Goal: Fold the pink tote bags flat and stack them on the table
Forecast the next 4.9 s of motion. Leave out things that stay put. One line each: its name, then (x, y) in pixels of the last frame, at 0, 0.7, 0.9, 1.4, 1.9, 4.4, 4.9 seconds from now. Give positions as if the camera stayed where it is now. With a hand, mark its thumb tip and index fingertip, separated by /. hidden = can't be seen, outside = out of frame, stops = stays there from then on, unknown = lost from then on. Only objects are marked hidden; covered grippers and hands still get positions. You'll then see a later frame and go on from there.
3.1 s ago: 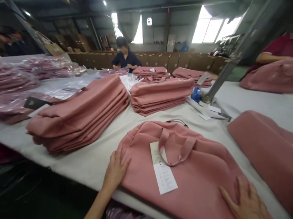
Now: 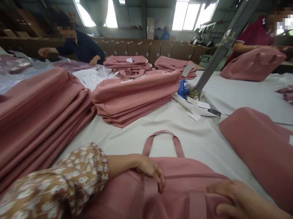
pink tote bag with beige and white tags: (167, 195) (151, 187) (152, 186) (153, 179) (153, 173) (139, 182) (142, 180)
left hand: (163, 188)/(164, 192) (121, 168)/(126, 168) (126, 162)/(123, 165) (132, 147)/(130, 154) (150, 164)/(144, 157) (121, 138)/(124, 147) (116, 173)/(118, 155)

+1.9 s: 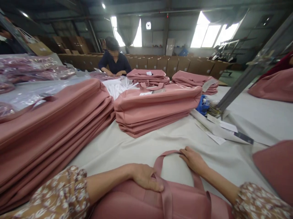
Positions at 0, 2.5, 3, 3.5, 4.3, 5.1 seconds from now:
pink tote bag with beige and white tags: (165, 204) (148, 211) (152, 211) (164, 204) outside outside
left hand: (165, 193)/(157, 179) (134, 150)/(135, 160) (126, 191)/(129, 170) (121, 191)/(126, 172) outside/(115, 208) (128, 190)/(130, 165)

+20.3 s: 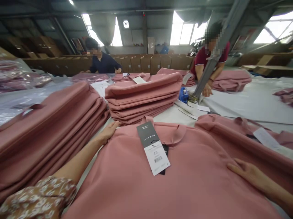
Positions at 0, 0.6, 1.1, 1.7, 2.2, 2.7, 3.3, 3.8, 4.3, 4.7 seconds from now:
pink tote bag with black and white tags: (165, 179) (166, 165) (162, 169) (155, 187) (154, 198) (162, 204) (160, 179) (154, 194) (183, 192) (164, 215)

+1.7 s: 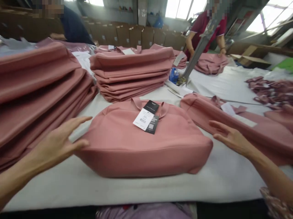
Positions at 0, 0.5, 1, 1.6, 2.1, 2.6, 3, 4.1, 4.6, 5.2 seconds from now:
pink tote bag with black and white tags: (144, 139) (143, 144) (149, 147) (148, 138) (143, 144) (164, 143) (150, 150) (148, 142) (148, 138) (142, 139)
left hand: (93, 138)/(93, 117) (106, 151)/(104, 157) (149, 171)/(154, 148) (153, 170)/(167, 165) (157, 170)/(172, 166) (161, 171)/(169, 162) (90, 178)/(48, 176) (86, 161)/(92, 155) (88, 154)/(89, 153) (126, 167)/(129, 147)
right hand: (209, 131)/(209, 122) (205, 150)/(212, 153) (202, 159)/(204, 145) (170, 184)/(163, 169) (203, 166)/(195, 152) (182, 170)/(183, 154) (152, 178)/(144, 166) (139, 166)/(122, 160) (136, 166)/(121, 162) (137, 184)/(128, 166)

